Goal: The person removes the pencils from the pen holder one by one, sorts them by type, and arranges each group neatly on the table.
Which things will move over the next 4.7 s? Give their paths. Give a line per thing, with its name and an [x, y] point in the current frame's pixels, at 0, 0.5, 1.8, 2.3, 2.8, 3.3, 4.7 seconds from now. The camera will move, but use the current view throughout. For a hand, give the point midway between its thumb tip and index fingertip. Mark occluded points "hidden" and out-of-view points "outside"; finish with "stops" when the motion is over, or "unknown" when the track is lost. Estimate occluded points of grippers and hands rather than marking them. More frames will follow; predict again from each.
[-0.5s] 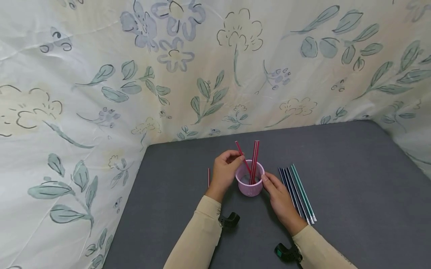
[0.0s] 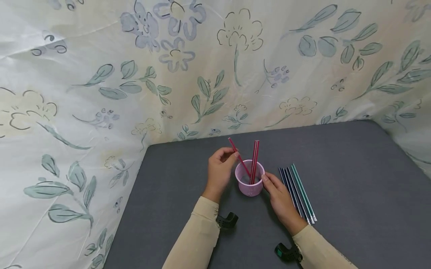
red pencil: [240, 157] [234, 156] [219, 161] [210, 163] [209, 178] [205, 190] [208, 190]
left hand: [239, 152] [233, 151] [212, 148] [206, 153] [207, 165] [205, 176] [209, 181]

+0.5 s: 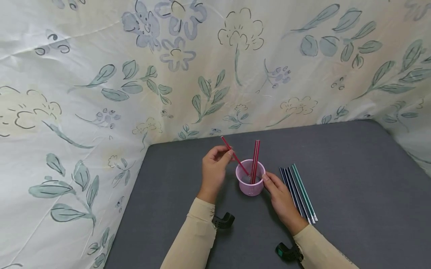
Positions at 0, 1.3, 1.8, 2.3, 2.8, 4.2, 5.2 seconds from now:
red pencil: [235, 155] [219, 160] [211, 164] [209, 178] [206, 189] [208, 194] [209, 178]
left hand: [233, 150] [213, 148] [207, 152] [207, 165] [206, 175] [209, 181] [212, 172]

